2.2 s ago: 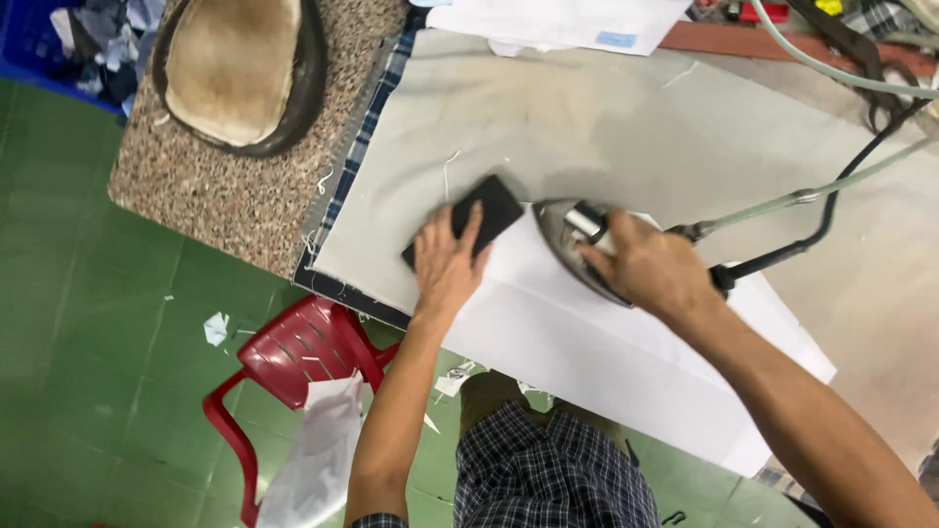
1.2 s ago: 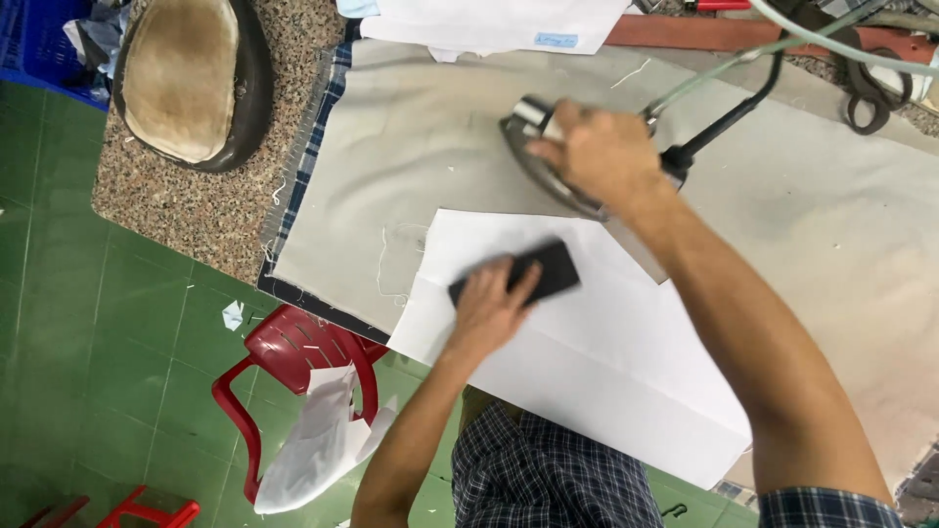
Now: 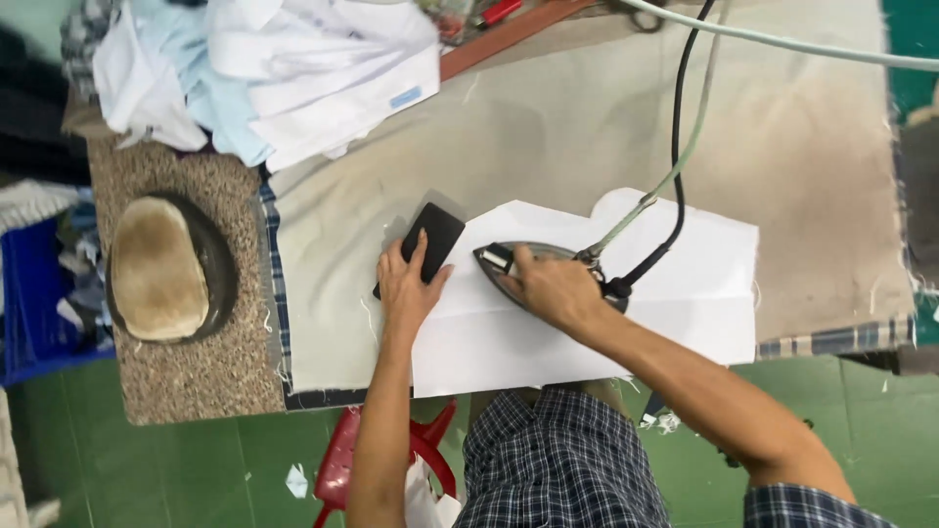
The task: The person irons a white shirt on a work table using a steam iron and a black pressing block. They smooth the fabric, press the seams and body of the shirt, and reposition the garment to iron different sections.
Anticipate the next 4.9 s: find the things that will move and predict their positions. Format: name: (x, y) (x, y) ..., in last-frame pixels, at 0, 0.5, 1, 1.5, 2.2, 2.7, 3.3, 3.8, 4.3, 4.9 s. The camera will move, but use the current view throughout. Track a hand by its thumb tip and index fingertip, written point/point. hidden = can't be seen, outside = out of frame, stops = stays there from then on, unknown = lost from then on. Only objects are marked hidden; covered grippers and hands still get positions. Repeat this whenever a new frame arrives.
steam iron: (546, 277) (650, 245) (663, 147) (653, 124) (657, 124) (651, 124) (653, 200) (519, 367) (531, 335) (557, 302)
black pressing block: (420, 252) (496, 269) (602, 252) (601, 248) (454, 272) (622, 275) (410, 269) (413, 318) (427, 314) (437, 311)
left hand: (450, 264)/(425, 230) (513, 289)/(521, 247) (619, 272)/(628, 233) (615, 269)/(625, 229) (481, 284)/(465, 247) (631, 295)/(646, 259) (433, 287)/(427, 253) (424, 342)/(440, 317) (438, 336)/(452, 311) (449, 334)/(464, 307)
right hand: (504, 281)/(522, 259) (611, 233)/(632, 216) (622, 138)/(650, 123) (615, 110)/(641, 96) (613, 106)/(639, 91) (605, 103)/(646, 91) (616, 205)/(633, 162) (489, 370)/(511, 341) (497, 335)/(524, 316) (524, 297)/(553, 280)

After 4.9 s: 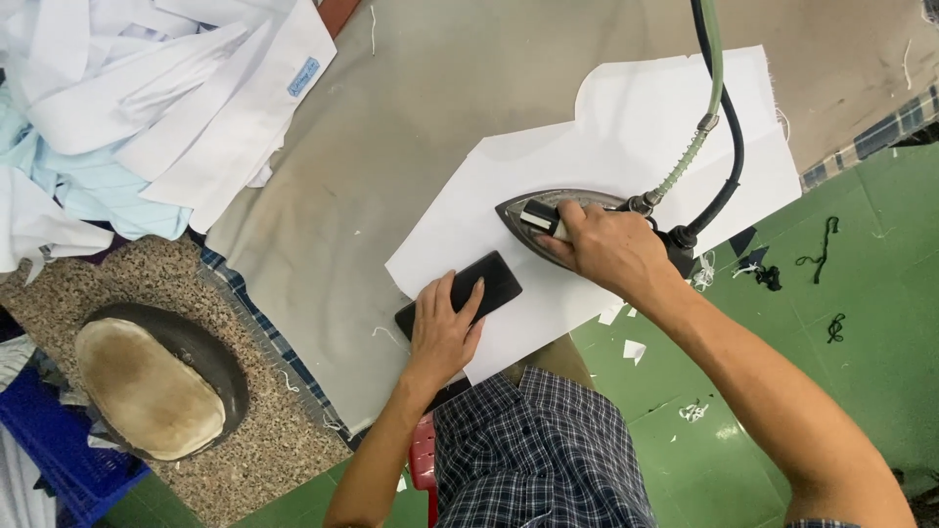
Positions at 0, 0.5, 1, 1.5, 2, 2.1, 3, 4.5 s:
steam iron: (584, 232) (596, 262) (635, 242) (664, 151) (689, 135) (692, 110) (772, 114) outside
black pressing block: (458, 298) (479, 282) (489, 276) (509, 250) (515, 236) (548, 241) (462, 236) (691, 160)
left hand: (481, 314)/(485, 282) (499, 302)/(503, 269) (512, 295)/(517, 261) (532, 269)/(537, 234) (545, 255)/(553, 221) (577, 259)/(587, 226) (498, 246)/(495, 214) (717, 183)/(732, 140)
right hand: (546, 243)/(568, 210) (614, 273)/(606, 241) (563, 242)/(590, 216) (594, 168)/(625, 153) (606, 142)/(637, 127) (612, 123)/(640, 107) (689, 151)/(697, 100) outside

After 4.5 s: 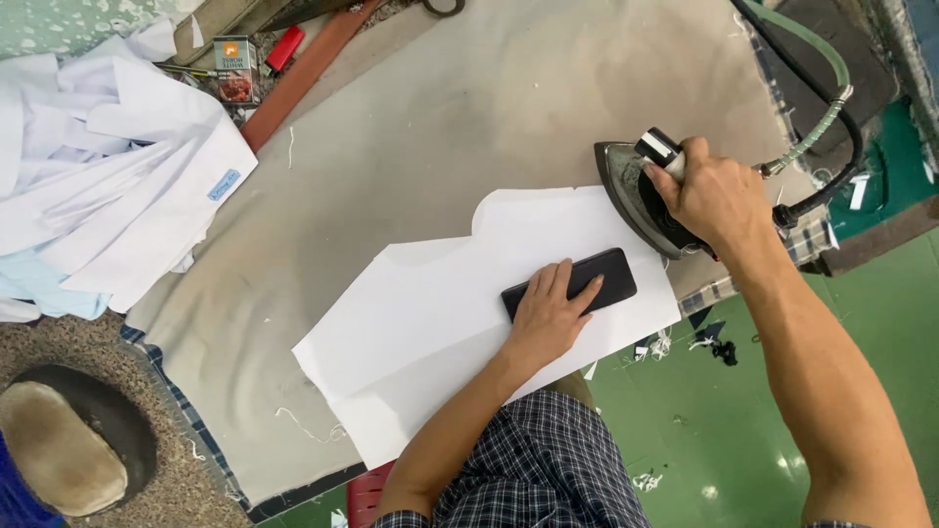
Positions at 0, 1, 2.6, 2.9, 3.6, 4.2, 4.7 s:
steam iron: (672, 198) (685, 40) (690, 46) stops
black pressing block: (569, 289) (368, 358) (208, 441) stops
white shirt: (487, 311) (487, 311) (524, 518) (259, 398) (388, 200) (419, 233) (412, 210)
left hand: (589, 313)/(599, 279) (401, 356)/(370, 336) outside unknown
right hand: (650, 169)/(694, 168) (723, 76)/(745, 1) (704, 269)/(699, 269) unknown

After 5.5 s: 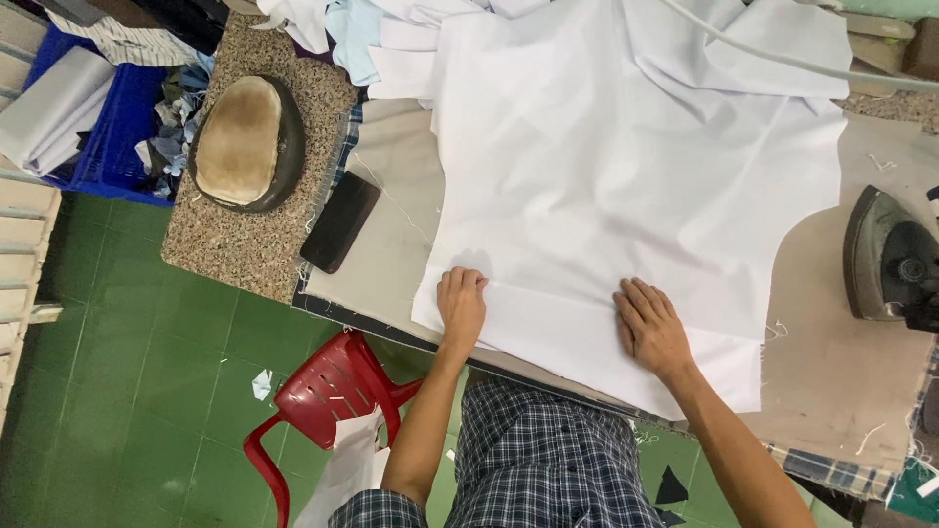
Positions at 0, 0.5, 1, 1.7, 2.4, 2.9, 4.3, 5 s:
white shirt: (616, 198) (616, 198) (636, 196) (649, 171) (641, 172) (647, 174) (636, 185) (653, 188)
left hand: (485, 280)/(480, 282) (396, 247)/(375, 229) (538, 195)/(515, 165) (617, 251)/(624, 221) (475, 252)/(458, 254) (507, 268)/(495, 267) (451, 272)/(441, 269) (594, 304)/(597, 270)
right hand: (619, 313)/(613, 294) (633, 309)/(634, 282) (717, 236)/(752, 213) (646, 254)/(654, 227) (738, 338)/(755, 346) (706, 344)/(719, 347) (682, 372)/(680, 381) (660, 324)/(662, 306)

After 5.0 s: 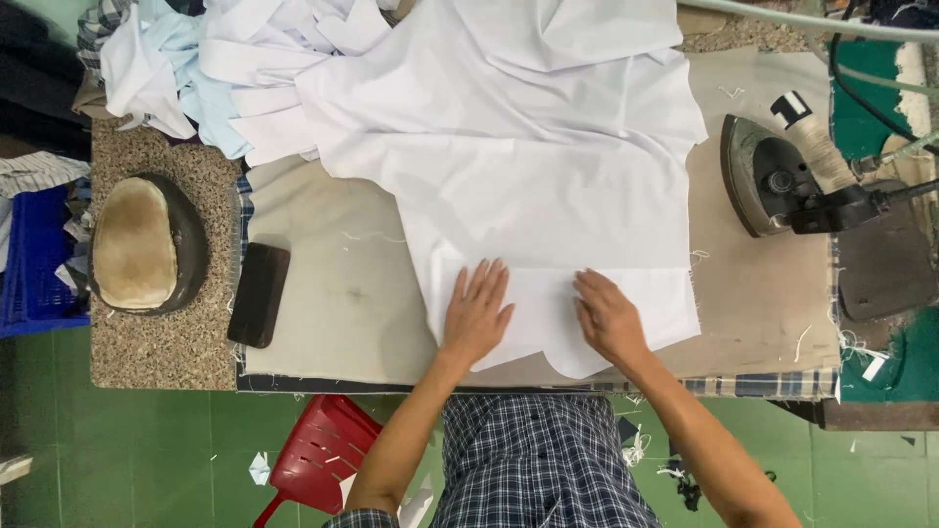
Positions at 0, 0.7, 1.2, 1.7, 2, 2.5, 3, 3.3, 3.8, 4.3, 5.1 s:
steam iron: (781, 176) (781, 176) (781, 176) (781, 176) (781, 176) (781, 176) (781, 176) (781, 176) (787, 176) (552, 254) (443, 254)
white shirt: (536, 176) (532, 178) (530, 181) (522, 183) (522, 183) (531, 172) (518, 165) stops
left hand: (513, 300)/(505, 269) (397, 311)/(390, 302) (395, 289)/(385, 291) (441, 305)/(424, 280) (525, 280)/(526, 250) (416, 186)/(389, 163) (615, 270)/(587, 229) (775, 406)/(803, 366) (536, 341)/(509, 304) (481, 266)/(458, 237) (373, 250)/(366, 223)
right hand: (581, 300)/(576, 283) (564, 283)/(572, 258) (546, 282)/(555, 254) (538, 284)/(539, 257) (535, 269)/(526, 244) (654, 186)/(674, 160) (791, 217)/(844, 178) (845, 207)/(846, 173) (784, 144)/(801, 145) (525, 248)/(537, 218) (399, 263)/(418, 237)

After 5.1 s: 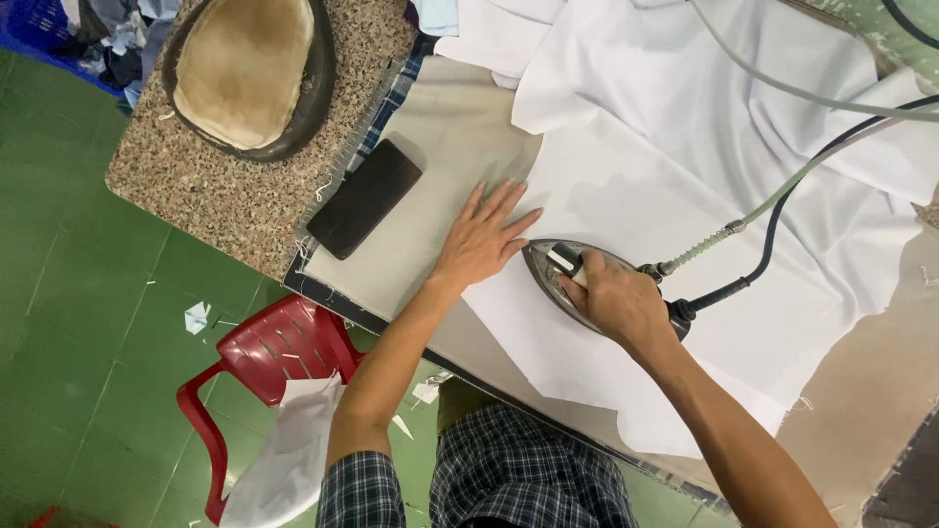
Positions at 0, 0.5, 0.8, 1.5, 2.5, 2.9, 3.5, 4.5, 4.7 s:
steam iron: (599, 289) (595, 288) (596, 290) (597, 297) (581, 283) (544, 263) (556, 287) (491, 254) (479, 247)
black pressing block: (364, 199) (364, 199) (364, 195) (734, 443) (731, 434) (731, 434) (737, 423) (598, 311) (594, 310)
left hand: (526, 240)/(537, 209) (426, 247)/(392, 218) (393, 208)/(364, 170) (738, 454)/(764, 434) (516, 271)/(503, 236) (608, 382)/(597, 345) (762, 446)/(787, 427) (617, 341)/(636, 316) (614, 342)/(633, 313)
right hand: (564, 281)/(591, 260) (565, 283)/(589, 261) (564, 282)/(582, 256) (568, 285)/(595, 279) (551, 279)/(582, 268) (510, 259)/(542, 241) (520, 283)/(554, 265) (452, 256)/(482, 236) (440, 251)/(468, 230)

